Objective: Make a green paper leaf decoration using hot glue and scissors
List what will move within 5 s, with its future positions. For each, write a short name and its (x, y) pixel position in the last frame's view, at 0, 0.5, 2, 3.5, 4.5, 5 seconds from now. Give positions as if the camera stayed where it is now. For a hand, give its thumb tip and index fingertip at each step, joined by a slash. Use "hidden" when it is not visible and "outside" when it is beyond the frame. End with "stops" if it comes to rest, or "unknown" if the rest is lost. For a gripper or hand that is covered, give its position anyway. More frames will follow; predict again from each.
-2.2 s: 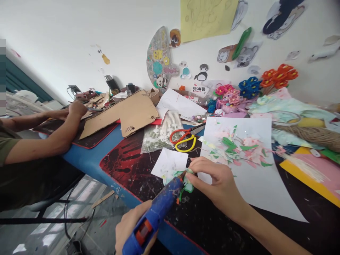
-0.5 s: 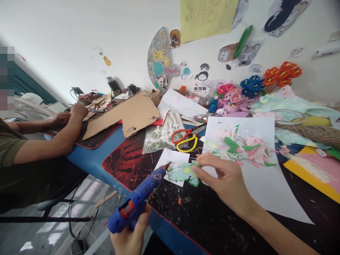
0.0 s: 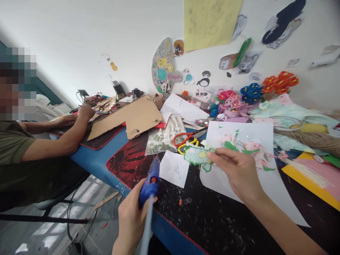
blue hot glue gun: (151, 184) (176, 176) hidden (191, 203) stops
green paper leaf decoration: (198, 157) (203, 154) (202, 181) (201, 185) (236, 167) (250, 167)
left hand: (153, 194)/(147, 182) (170, 182)/(167, 171) (197, 165)/(194, 149) (201, 167)/(202, 161) (234, 147)/(237, 152) (239, 137)/(236, 129)
right hand: (208, 155)/(211, 158) (213, 152)/(216, 158) (203, 172)/(203, 178) (201, 176)/(201, 181) (238, 160)/(242, 169) (253, 157)/(256, 166)

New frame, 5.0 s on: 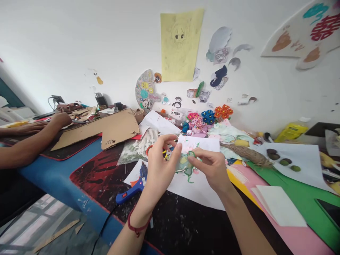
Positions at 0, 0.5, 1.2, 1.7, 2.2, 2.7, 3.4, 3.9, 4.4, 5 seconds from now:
green paper leaf decoration: (186, 164) (185, 167) (183, 172) (183, 173) (181, 172) (180, 165) (178, 170) (178, 170) (178, 171) (196, 143)
left hand: (180, 144)/(179, 139) (186, 152)/(186, 154) (187, 157)/(182, 141) (187, 157)/(181, 141) (186, 160)/(183, 152) (178, 156)/(178, 157) (178, 158)/(177, 159) (179, 162)/(177, 162) (177, 159)/(177, 161) (195, 139)/(184, 123)
right hand: (189, 157)/(191, 164) (186, 160)/(188, 165) (183, 163)/(184, 167) (183, 164)/(184, 168) (184, 164)/(185, 169) (183, 162)/(184, 166) (182, 162)/(184, 171) (183, 161)/(182, 164) (184, 160)/(184, 168) (210, 140)/(209, 145)

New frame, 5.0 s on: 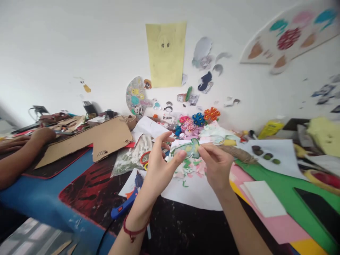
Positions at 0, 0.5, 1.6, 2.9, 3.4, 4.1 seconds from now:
blue hot glue gun: (131, 199) (131, 199) (131, 199) (131, 199) (131, 199) (139, 194)
green paper leaf decoration: (186, 152) (213, 106) (216, 104) (218, 113) (195, 136) (157, 171)
left hand: (185, 149)/(175, 134) (230, 105)/(226, 109) (224, 106)/(212, 118) (221, 116)/(213, 131) (162, 151)/(169, 160) (133, 202)/(132, 190)
right hand: (199, 148)/(199, 152) (242, 105)/(228, 112) (222, 115)/(224, 121) (228, 122)/(226, 120) (203, 143)/(195, 145) (154, 173)/(154, 175)

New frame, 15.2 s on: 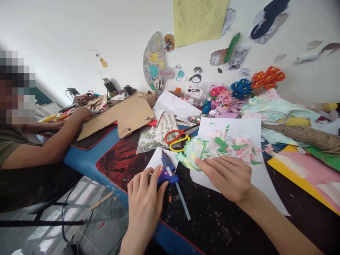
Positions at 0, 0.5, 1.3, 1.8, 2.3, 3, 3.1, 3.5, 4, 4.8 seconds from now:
blue hot glue gun: (168, 173) (166, 158) stops
green paper leaf decoration: (192, 152) (188, 168) (194, 160) (196, 160) (196, 160) (196, 160) (196, 160) (204, 156) hidden hidden
left hand: (163, 180)/(161, 166) (191, 176)/(194, 170) (186, 176)/(181, 180) (190, 175)/(190, 180) (189, 174)/(189, 183) (188, 175)/(189, 182) (188, 174)/(188, 182) (184, 161)/(184, 159) unknown
right hand: (201, 163)/(197, 162) (197, 167)/(192, 171) (205, 178)/(200, 176) (203, 177)/(200, 174) (206, 178)/(200, 173) (208, 181)/(199, 173) (209, 181)/(199, 176) (217, 175)/(202, 174) outside outside

